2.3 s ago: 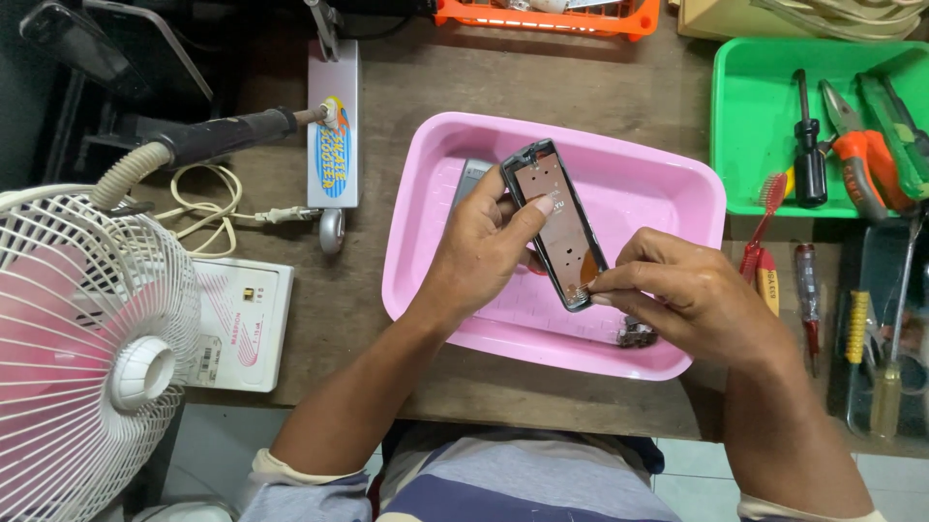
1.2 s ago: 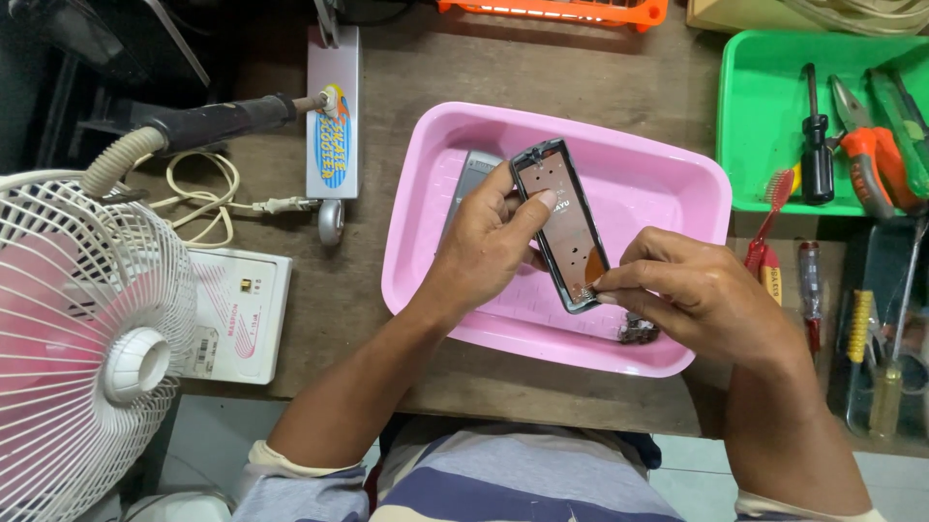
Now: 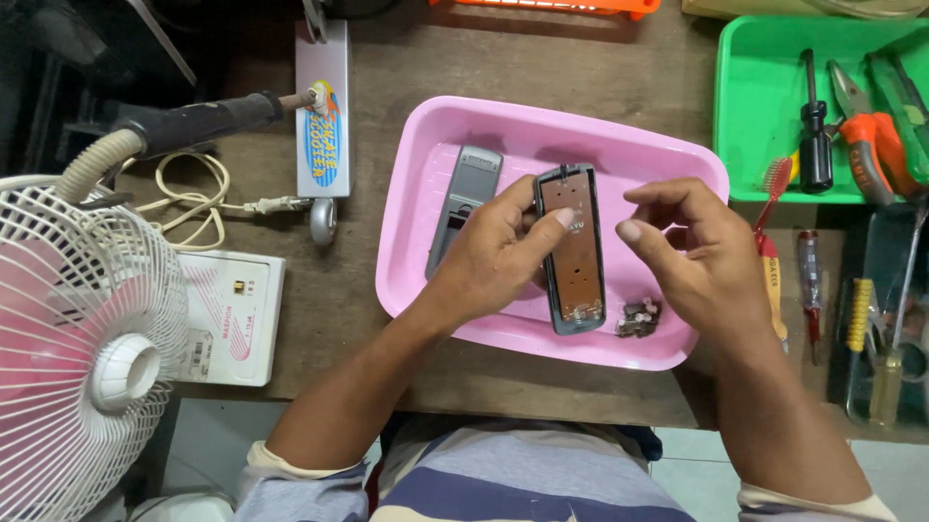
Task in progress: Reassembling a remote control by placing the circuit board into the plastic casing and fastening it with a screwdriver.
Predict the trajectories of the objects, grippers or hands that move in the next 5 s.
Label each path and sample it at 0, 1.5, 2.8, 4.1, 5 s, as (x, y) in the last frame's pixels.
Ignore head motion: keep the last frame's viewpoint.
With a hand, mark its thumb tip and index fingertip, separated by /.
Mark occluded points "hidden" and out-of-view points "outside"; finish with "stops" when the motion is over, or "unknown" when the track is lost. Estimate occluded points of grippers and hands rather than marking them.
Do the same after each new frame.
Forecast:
brown circuit board: (572, 248) (564, 240) (566, 234) (582, 212) (627, 169)
remote front casing with black keypad: (570, 248) (564, 240) (566, 234) (582, 212) (627, 169)
left hand: (566, 215)/(580, 205) (556, 230)/(563, 199) (561, 255)/(567, 184) (556, 231)/(542, 163) (504, 167)/(492, 208)
right hand: (625, 225)/(629, 200) (593, 285)/(581, 231) (587, 278)/(580, 231) (601, 262)/(593, 228) (632, 219)/(637, 188)

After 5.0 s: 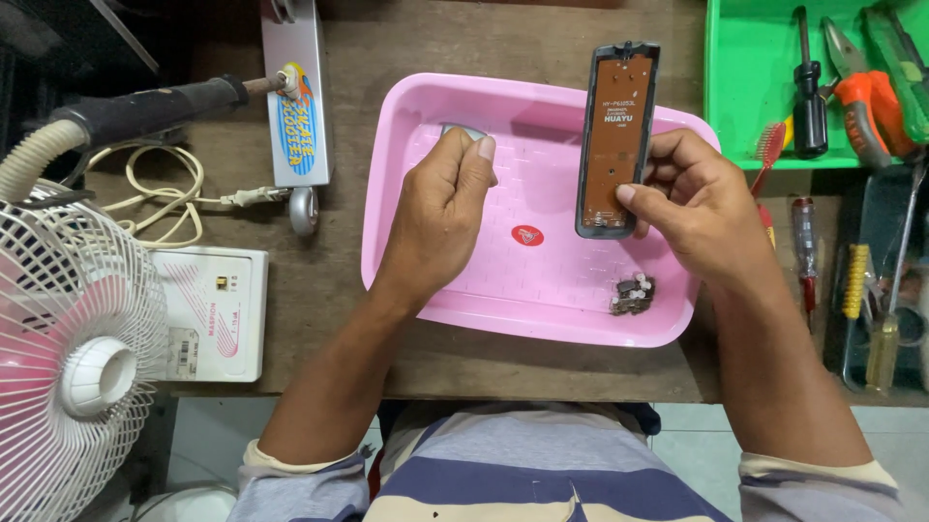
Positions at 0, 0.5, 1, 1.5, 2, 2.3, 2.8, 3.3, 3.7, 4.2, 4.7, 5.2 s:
brown circuit board: (615, 141) (613, 144) (607, 146) (606, 146) (584, 155) (584, 155) (581, 148) (584, 147) (586, 146) (619, 170) (638, 172) (667, 177)
remote front casing with black keypad: (615, 141) (613, 144) (607, 146) (606, 146) (586, 156) (584, 155) (585, 148) (603, 145) (602, 144) (583, 144) (597, 145) (597, 145)
grey remote back casing: (459, 132) (459, 132) (459, 132) (459, 132) (459, 132) (459, 132) (459, 132) (459, 132) (459, 132) (459, 132) (460, 174) (506, 173)
left hand: (485, 143)/(476, 188) (479, 141)/(469, 184) (477, 139)/(466, 182) (481, 140)/(469, 186) (580, 229)/(570, 220) (569, 227)/(568, 231) (570, 222)/(572, 217) (575, 218)/(574, 214) (573, 219)/(575, 214) (575, 233)/(571, 222) (486, 214)/(446, 171) (495, 158)/(521, 152)
right hand: (622, 192)/(626, 160) (619, 194)/(624, 164) (618, 197)/(620, 167) (616, 197)/(618, 168) (594, 206)/(597, 177) (595, 206)/(592, 166) (606, 195)/(594, 157) (612, 191)/(605, 148) (615, 182)/(623, 135) (628, 174)/(611, 161) (597, 200)/(633, 162) (616, 196)/(657, 165)

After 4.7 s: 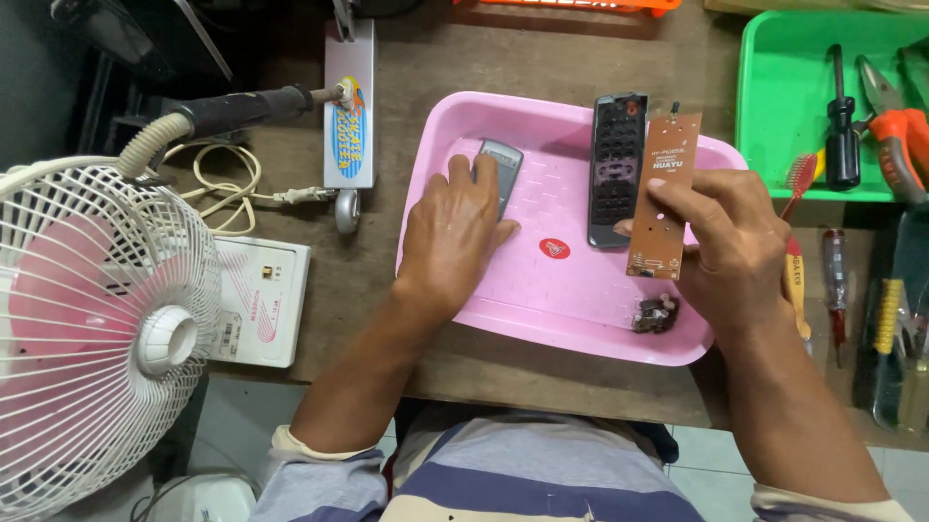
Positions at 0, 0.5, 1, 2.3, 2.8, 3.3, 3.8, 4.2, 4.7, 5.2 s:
brown circuit board: (663, 194) (691, 200) (693, 189) (617, 203) stops
grey remote back casing: (492, 188) (539, 186) (557, 185) (580, 210) stops
left hand: (513, 228)/(478, 185) (528, 173)/(553, 169) (536, 155)/(579, 173) (588, 215)/(613, 180) (588, 218)/(614, 187) (582, 211)/(610, 191) (580, 204)/(609, 196) (578, 204)/(609, 195) (576, 210)/(613, 186) (580, 216)/(609, 180)
right hand: (622, 220)/(659, 185) (641, 217)/(682, 188) (659, 204)/(682, 181) (591, 247)/(608, 196) (607, 224)/(607, 199) (638, 253)/(600, 209) (585, 277)/(608, 207) (583, 278)/(606, 213) (581, 279)/(605, 226) (581, 279)/(610, 224)

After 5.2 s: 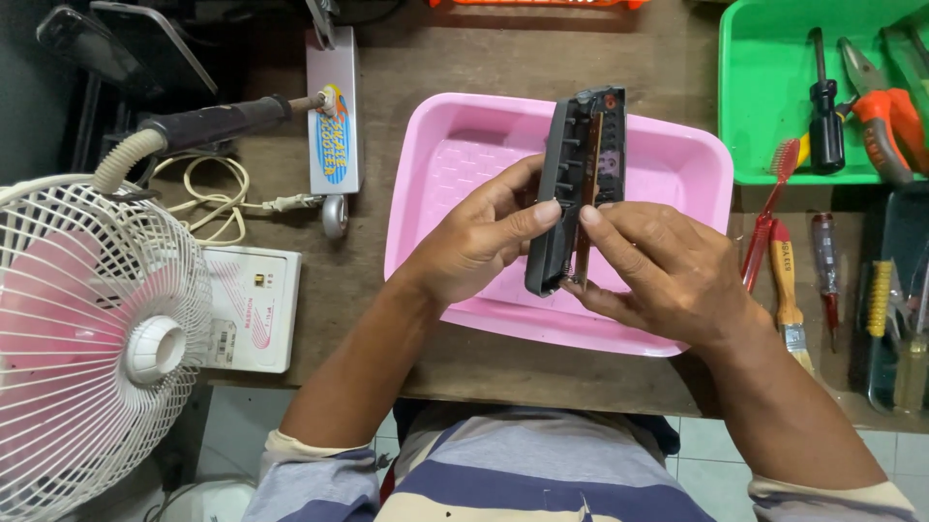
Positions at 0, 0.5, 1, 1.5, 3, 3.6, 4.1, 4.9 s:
brown circuit board: (589, 196) (585, 197) (583, 195) (580, 193) (571, 193) (570, 191) (569, 185) (587, 205)
left hand: (556, 208)/(586, 171) (558, 211)/(578, 164) (559, 206)/(577, 167) (552, 199)/(570, 167) (550, 188)/(563, 168) (551, 189)/(562, 163) (553, 188)/(561, 157) (578, 229)/(567, 151)
right hand: (564, 271)/(588, 214) (562, 273)/(582, 214) (567, 280)/(587, 208) (568, 280)/(581, 215) (583, 268)/(585, 223) (579, 262)/(581, 223) (581, 265)/(580, 222) (604, 234)/(608, 191)

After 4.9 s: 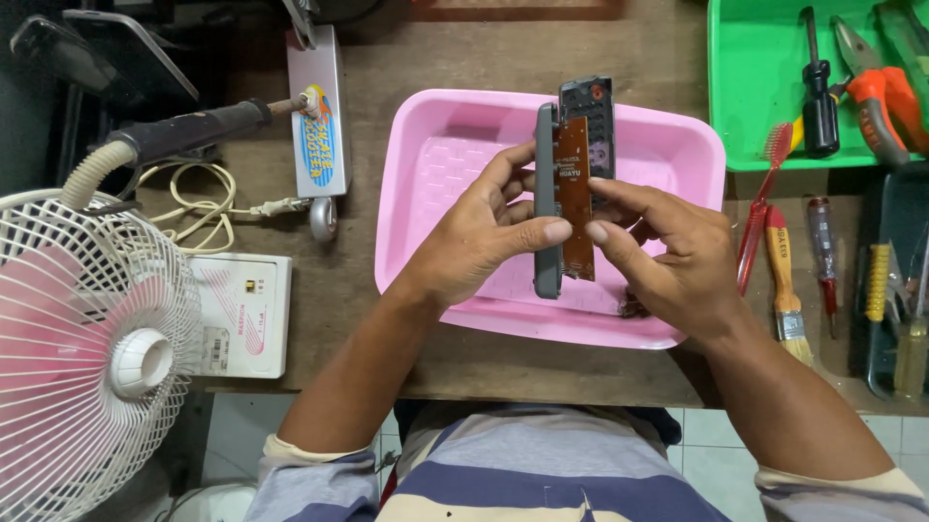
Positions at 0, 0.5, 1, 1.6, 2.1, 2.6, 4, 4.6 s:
brown circuit board: (575, 199) (577, 202) (577, 204) (576, 202) (575, 201) (569, 195) (559, 180) (561, 176)
grey remote back casing: (547, 200) (551, 205) (553, 206) (552, 206) (551, 205) (544, 198) (533, 186) (536, 190)
left hand: (564, 225)/(553, 144) (569, 234)/(561, 149) (573, 236)/(565, 155) (569, 232)/(568, 158) (567, 229)/(568, 160) (550, 205)/(567, 165) (528, 173)/(558, 176) (535, 184)/(564, 178)
right hand: (593, 227)/(595, 183) (590, 222)/(592, 179) (588, 224)/(592, 180) (590, 224)/(593, 180) (588, 223)/(585, 186) (593, 229)/(588, 183) (580, 257)/(577, 215) (583, 257)/(580, 221)

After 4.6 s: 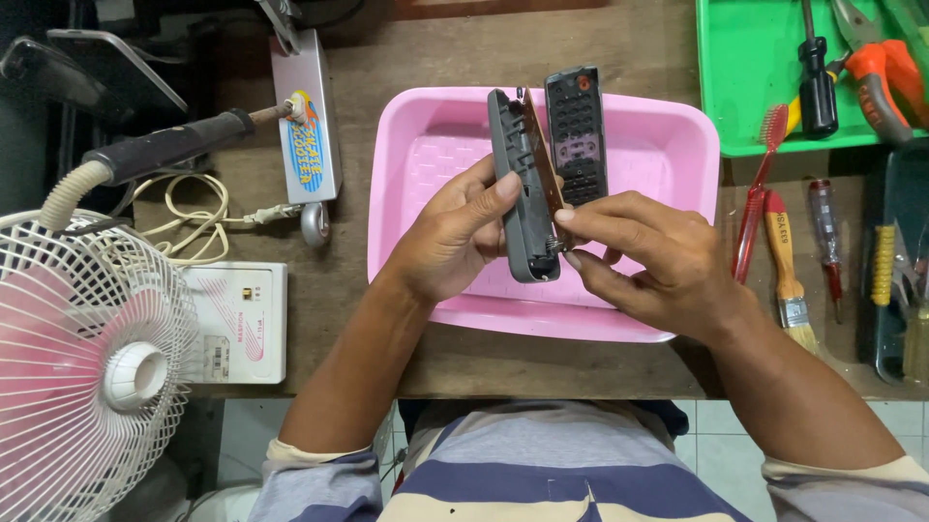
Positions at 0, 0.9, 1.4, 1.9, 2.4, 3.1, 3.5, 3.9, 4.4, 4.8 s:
left hand: (518, 181)/(550, 172) (519, 180)/(545, 147) (520, 181)/(544, 153) (523, 185)/(544, 154) (519, 180)/(549, 160) (517, 176)/(551, 178) stops
right hand: (572, 252)/(565, 216) (569, 260)/(568, 240) (569, 256)/(570, 240) (569, 256)/(568, 239) (566, 260)/(577, 238) (573, 256)/(568, 236) (580, 244)/(563, 226) stops

